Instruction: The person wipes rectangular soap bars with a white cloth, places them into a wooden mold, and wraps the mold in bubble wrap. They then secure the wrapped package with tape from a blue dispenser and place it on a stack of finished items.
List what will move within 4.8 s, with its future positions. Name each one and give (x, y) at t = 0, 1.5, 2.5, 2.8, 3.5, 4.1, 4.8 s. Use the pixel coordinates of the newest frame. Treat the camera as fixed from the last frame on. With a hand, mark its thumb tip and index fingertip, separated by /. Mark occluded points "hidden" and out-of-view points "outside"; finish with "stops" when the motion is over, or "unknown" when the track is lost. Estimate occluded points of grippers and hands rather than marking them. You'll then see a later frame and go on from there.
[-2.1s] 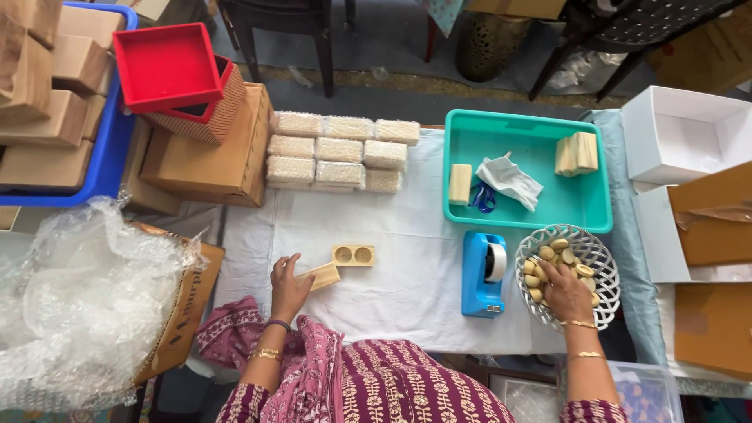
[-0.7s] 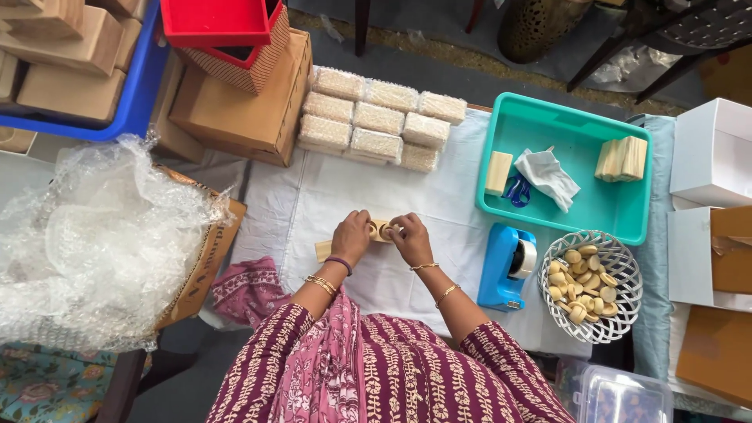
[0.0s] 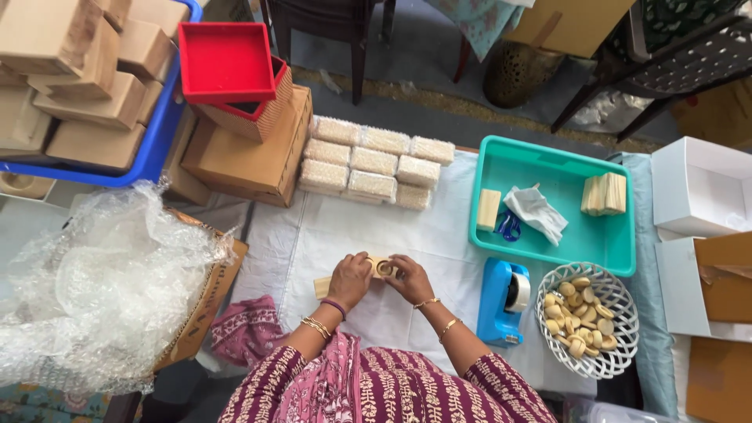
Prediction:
rectangular wooden mold lid: (327, 287) (356, 241) (387, 263) (384, 257) stops
crumpled pile of bubble wrap: (100, 288) (100, 288) (100, 288) (100, 288) (100, 288) (92, 297) (46, 285)
left hand: (372, 273)/(370, 268) (367, 260)/(347, 220) (374, 277)/(378, 252) (376, 287)/(375, 245) (335, 314)/(328, 290) (173, 265)/(163, 265) (217, 286)/(189, 262)
right hand: (384, 278)/(387, 264) (389, 275)/(392, 242) (398, 281)/(406, 245) (506, 254)/(516, 247) (543, 226)/(566, 211) (464, 242)/(466, 225) (164, 251)/(156, 246)

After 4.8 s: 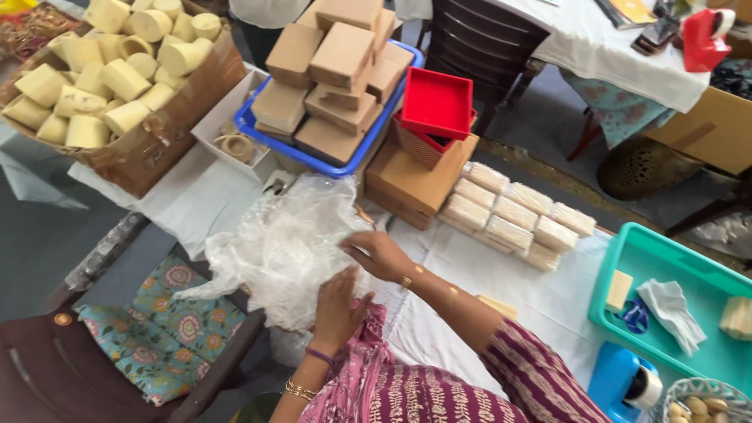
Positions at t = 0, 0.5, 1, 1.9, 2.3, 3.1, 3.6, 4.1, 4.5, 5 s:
wooden mold base with two holes: (497, 323) (497, 323) (497, 323) (497, 323) (497, 323) (497, 323) (497, 323) (499, 327) (571, 353) (516, 345)
rectangular wooden mold lid: (498, 307) (498, 307) (498, 307) (498, 307) (498, 307) (498, 307) (498, 307) (502, 320) (579, 350) (518, 338)
clear bubble wrap sheet: hidden hidden hidden (344, 230) (311, 246) (519, 230) (471, 273) (430, 242) (473, 299) (504, 315)
left hand: (372, 293)/(355, 266) (362, 279)/(348, 252) (313, 251)/(307, 245) (343, 264)/(333, 247) (258, 253)/(266, 249) (265, 259)/(260, 250) (450, 281)/(439, 263) (455, 258)/(449, 254) (513, 314)/(506, 307) (508, 306)/(511, 289)
right hand: (348, 251)/(342, 245) (331, 194)/(328, 191) (326, 243)/(312, 215) (346, 249)/(348, 248) (367, 235)/(365, 235) (605, 230)/(591, 223) (534, 282)/(523, 282) (497, 338)/(510, 319) (564, 363)/(582, 355) (514, 359)/(521, 336)

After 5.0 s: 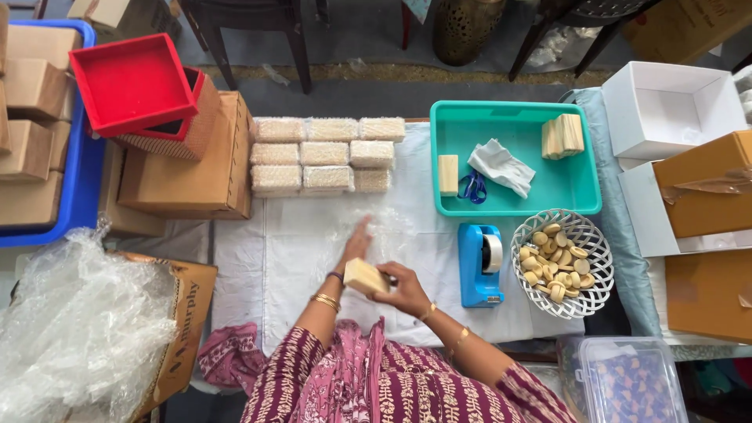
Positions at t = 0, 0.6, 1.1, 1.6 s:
wooden mold base with two holes: (364, 283) (363, 268) (366, 267) (378, 274)
rectangular wooden mold lid: (365, 275) (364, 261) (366, 260) (379, 266)
left hand: (370, 236)/(368, 217) (353, 311)/(359, 286) (364, 298)/(367, 267) (369, 305)/(383, 258)
right hand: (370, 295)/(372, 269) (372, 281)/(371, 251) (371, 300)/(373, 272) (391, 274)/(395, 273)

